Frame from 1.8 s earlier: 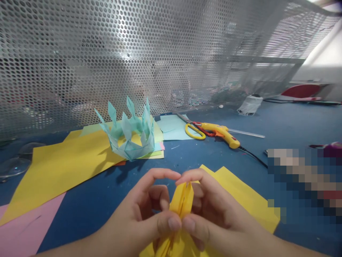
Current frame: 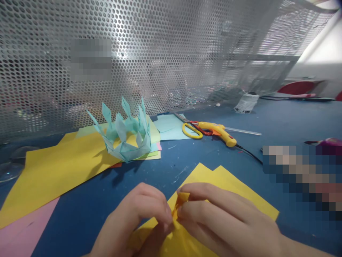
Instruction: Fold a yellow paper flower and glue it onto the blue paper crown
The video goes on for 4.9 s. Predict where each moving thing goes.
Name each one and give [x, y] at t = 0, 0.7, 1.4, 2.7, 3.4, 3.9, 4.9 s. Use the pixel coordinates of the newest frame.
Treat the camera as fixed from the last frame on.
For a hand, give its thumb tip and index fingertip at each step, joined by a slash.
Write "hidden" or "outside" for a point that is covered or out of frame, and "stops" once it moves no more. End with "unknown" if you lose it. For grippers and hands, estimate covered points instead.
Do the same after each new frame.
folded yellow paper flower: [177, 213] [175, 212] [171, 204] [172, 205] [170, 207] [169, 218] [166, 220]
left hand: [166, 217]/[177, 223] [188, 208]/[192, 213] [183, 199]/[181, 215] [176, 211]/[177, 192] [175, 217]/[171, 190] [169, 228]/[179, 195] [184, 224]/[178, 200]
right hand: [185, 209]/[176, 222] [182, 198]/[180, 213] [187, 215]/[168, 200] [178, 216]/[175, 221] [177, 211]/[182, 223] [173, 219]/[174, 230] unknown

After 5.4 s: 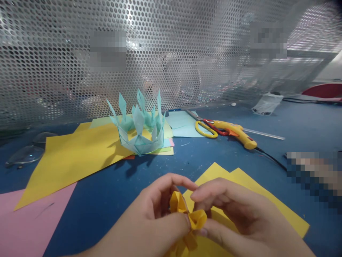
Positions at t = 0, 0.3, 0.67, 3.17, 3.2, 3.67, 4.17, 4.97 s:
folded yellow paper flower: [188, 216] [192, 206] [191, 213] hidden hidden [202, 218] [189, 213] [194, 208]
left hand: [204, 223]/[197, 192] [200, 211]/[193, 185] [206, 224]/[193, 181] unknown
right hand: [185, 215]/[182, 194] [181, 198]/[180, 183] [196, 212]/[204, 203] unknown

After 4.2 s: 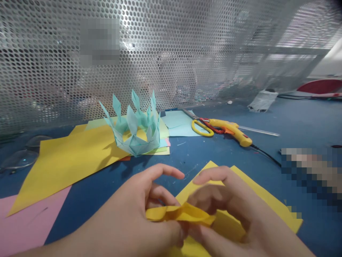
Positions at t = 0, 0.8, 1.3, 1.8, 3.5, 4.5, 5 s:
folded yellow paper flower: [183, 213] [188, 208] [192, 204] [193, 206] [191, 210] [188, 211] [190, 214]
left hand: [186, 228]/[184, 186] [188, 226]/[196, 256] [207, 221]/[205, 223] [197, 206]/[205, 198] unknown
right hand: [186, 219]/[189, 190] [190, 211]/[182, 210] [197, 201]/[191, 178] [201, 202]/[191, 207] [196, 218]/[191, 225] [179, 230]/[195, 221] [188, 205]/[202, 225]

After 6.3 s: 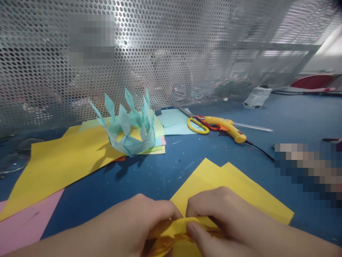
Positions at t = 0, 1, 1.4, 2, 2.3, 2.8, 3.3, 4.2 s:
folded yellow paper flower: [179, 230] [189, 231] [183, 232] [181, 231] [177, 195] [180, 203] [180, 220] [169, 200]
left hand: outside [187, 236]/outside [176, 234]/outside [185, 240]/[159, 244] [194, 210]/[186, 204] [182, 197]/[177, 206] [198, 229]/[191, 226] [179, 192]/[160, 195]

